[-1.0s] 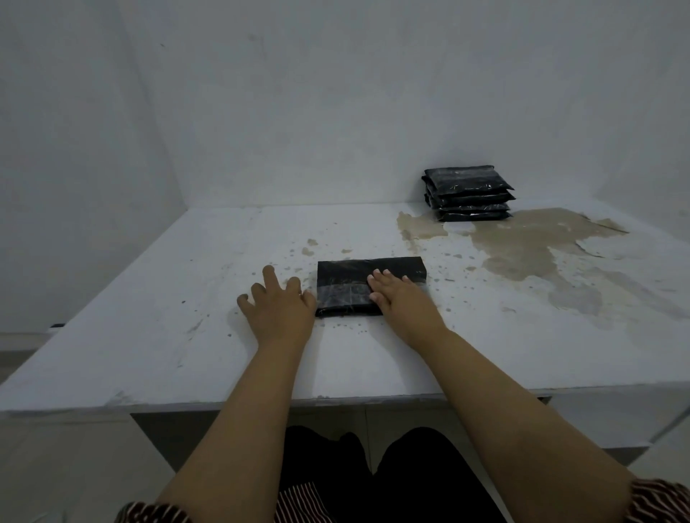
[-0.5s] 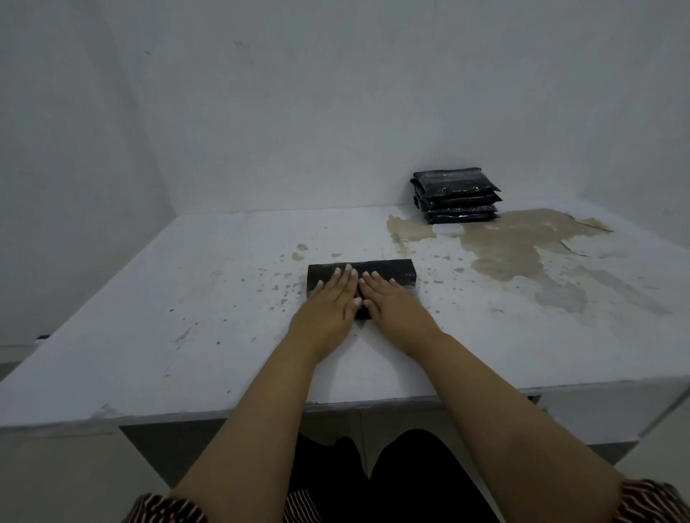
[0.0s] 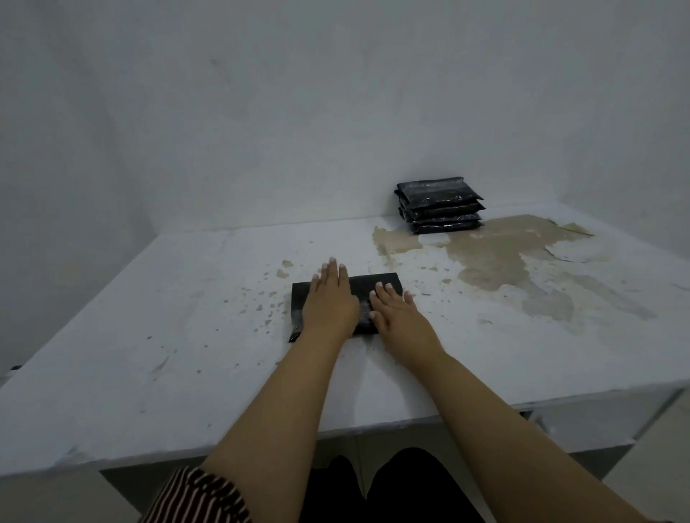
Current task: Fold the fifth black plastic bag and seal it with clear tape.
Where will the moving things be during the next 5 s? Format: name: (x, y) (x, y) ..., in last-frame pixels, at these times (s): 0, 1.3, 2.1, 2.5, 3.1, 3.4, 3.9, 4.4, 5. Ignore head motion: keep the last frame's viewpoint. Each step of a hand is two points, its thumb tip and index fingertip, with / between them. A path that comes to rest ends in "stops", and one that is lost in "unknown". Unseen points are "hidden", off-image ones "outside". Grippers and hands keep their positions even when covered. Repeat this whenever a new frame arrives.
black plastic package sealed with clear tape: (347, 305) (336, 277) (328, 273) (337, 255) (344, 253) (346, 253) (342, 256) (345, 259) (352, 260)
left hand: (350, 292)/(335, 263) (326, 248)/(321, 258) (320, 242)/(319, 245) (346, 261)/(308, 240) (316, 254)/(288, 253) (313, 252)/(302, 258) (297, 247)/(300, 261) (332, 255)/(306, 253) (320, 265)/(324, 276)
right hand: (374, 307)/(373, 284) (410, 283)/(406, 275) (362, 278)/(360, 281) (369, 262)/(364, 258) (376, 260)/(371, 256) (380, 260)/(374, 258) (386, 257)/(372, 267) (372, 260)/(376, 272) (396, 256)/(384, 274)

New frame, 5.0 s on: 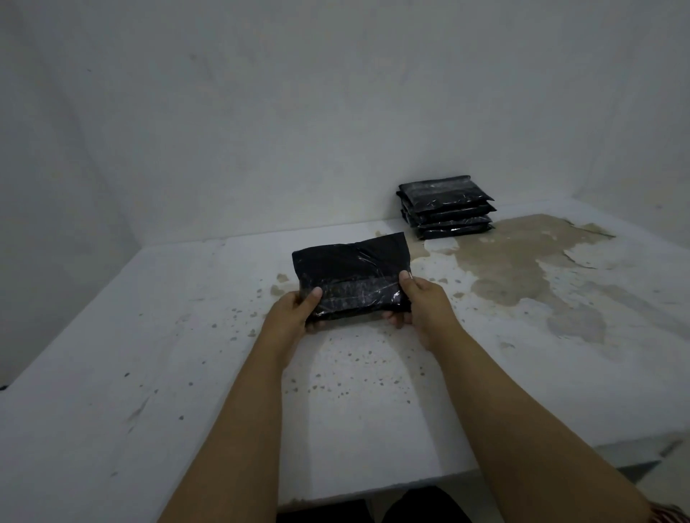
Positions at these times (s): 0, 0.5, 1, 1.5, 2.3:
black plastic package sealed with clear tape: (353, 278) (395, 245) (444, 176) (445, 183) (445, 182)
left hand: (318, 285)/(322, 296) (352, 255)/(367, 263) (412, 195)/(403, 192) (415, 198)/(408, 195) (425, 199)/(421, 202)
right hand: (403, 272)/(389, 291) (414, 257)/(422, 248) (458, 188)/(461, 188) (463, 192)/(500, 190) (436, 212)/(443, 179)

